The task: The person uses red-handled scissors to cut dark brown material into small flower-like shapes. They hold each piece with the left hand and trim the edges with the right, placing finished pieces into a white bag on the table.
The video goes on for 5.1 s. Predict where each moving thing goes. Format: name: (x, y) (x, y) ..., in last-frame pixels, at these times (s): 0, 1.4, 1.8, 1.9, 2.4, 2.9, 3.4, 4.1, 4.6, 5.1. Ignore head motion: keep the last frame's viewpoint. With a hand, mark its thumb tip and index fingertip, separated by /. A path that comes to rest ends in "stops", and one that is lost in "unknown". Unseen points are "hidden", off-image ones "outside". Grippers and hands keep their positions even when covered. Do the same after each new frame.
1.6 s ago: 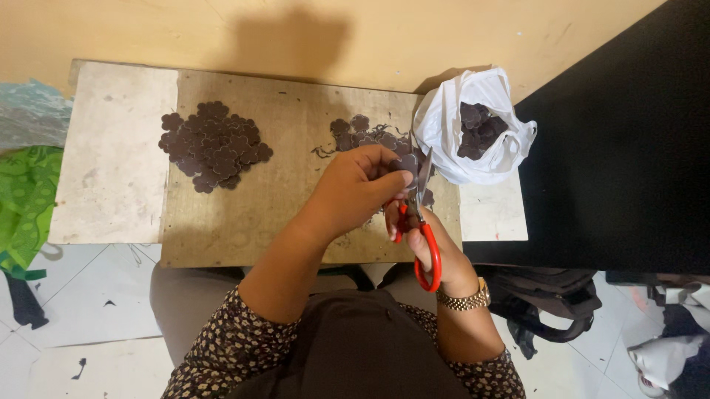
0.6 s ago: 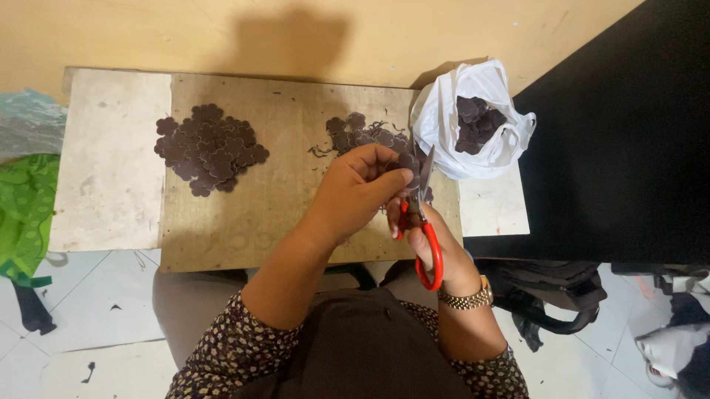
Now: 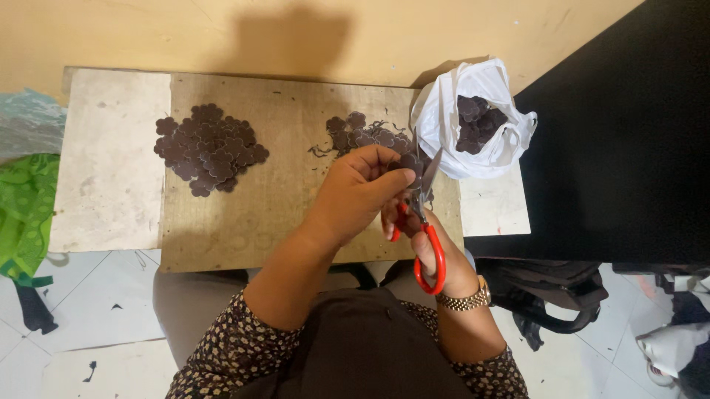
red-handled scissors: (419, 207) (425, 203) (426, 202) (426, 204) (422, 206) (424, 202) (425, 196) (422, 199) (434, 188) (449, 175)
left hand: (405, 177)/(403, 175) (411, 181)/(410, 182) (414, 178)/(412, 183) (411, 181)/(408, 187) (406, 181)/(406, 189) (407, 177)/(408, 185) (419, 179)/(412, 185) (405, 168)/(406, 165) (400, 171)/(410, 158) (405, 183)/(410, 151)
right hand: (427, 239)/(393, 218) (428, 235)/(391, 211) (433, 234)/(392, 205) (432, 237)/(394, 208) (433, 241)/(387, 211) (426, 224)/(393, 211) (419, 214)/(393, 201) (416, 216)/(408, 222) (421, 204)/(407, 208) (415, 189)/(412, 184)

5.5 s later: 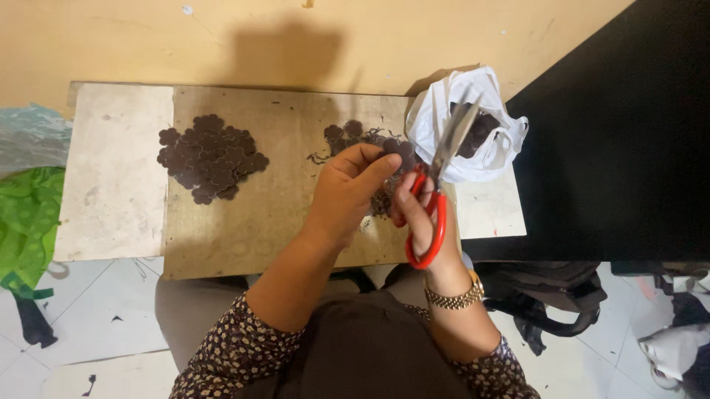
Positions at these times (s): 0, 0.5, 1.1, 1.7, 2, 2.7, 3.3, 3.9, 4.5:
red-handled scissors: (435, 177) (412, 202) (411, 202) (407, 205) (405, 206) (410, 209) (419, 205) (415, 202) (413, 203)
left hand: (388, 161)/(392, 165) (396, 158)/(390, 166) (395, 161)/(392, 169) (390, 165)/(391, 172) (392, 162)/(392, 170) (389, 165)/(391, 172) (404, 164)/(398, 166) (399, 166)/(392, 168) (393, 166)/(399, 160)
right hand: (401, 190)/(401, 191) (413, 219)/(381, 224) (411, 216)/(383, 215) (411, 223)/(378, 219) (412, 232)/(380, 221) (416, 234)/(388, 235) (429, 227)/(387, 232) (418, 221)/(392, 228) (408, 227)/(384, 229)

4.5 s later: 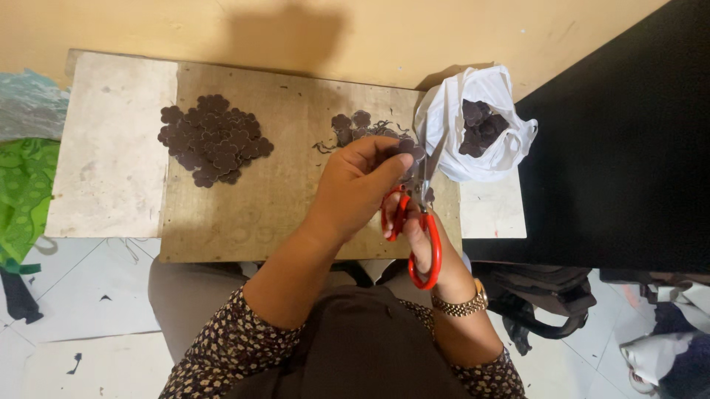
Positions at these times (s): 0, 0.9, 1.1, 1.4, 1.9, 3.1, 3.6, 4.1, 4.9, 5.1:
dark brown flower-shaped piece: (407, 154) (406, 158) (406, 158) (406, 158) (404, 162) (410, 170) (416, 171) (418, 174) (424, 175) (426, 178)
left hand: (404, 160)/(409, 154) (410, 167)/(404, 156) (409, 166)/(402, 157) (407, 166)/(399, 156) (407, 171)/(400, 155) (411, 175)/(402, 173) (416, 176)/(413, 179) (415, 178)/(415, 181) (417, 173)/(413, 170) (421, 174)/(414, 172)
right hand: (417, 224)/(389, 223) (417, 233)/(403, 230) (423, 234)/(402, 229) (422, 232)/(407, 231) (419, 237)/(402, 226) (432, 246)/(388, 216) (432, 241)/(392, 209) (438, 244)/(397, 207) (429, 227)/(396, 212) (427, 224)/(396, 211)

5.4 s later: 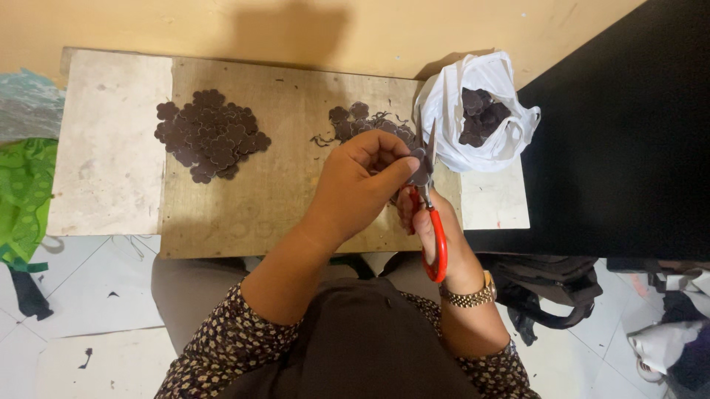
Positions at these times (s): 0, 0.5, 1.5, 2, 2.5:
dark brown flower-shaped piece: (418, 167) (415, 167) (404, 163) (406, 170) (403, 172)
left hand: (413, 163)/(408, 160) (410, 161)/(409, 159) (400, 155)/(397, 155) (403, 163)/(402, 163) (402, 163)/(400, 164)
right hand: (424, 216)/(399, 204) (421, 215)/(406, 217) (419, 212)/(402, 216) (415, 222)/(403, 222) (415, 217)/(398, 214)

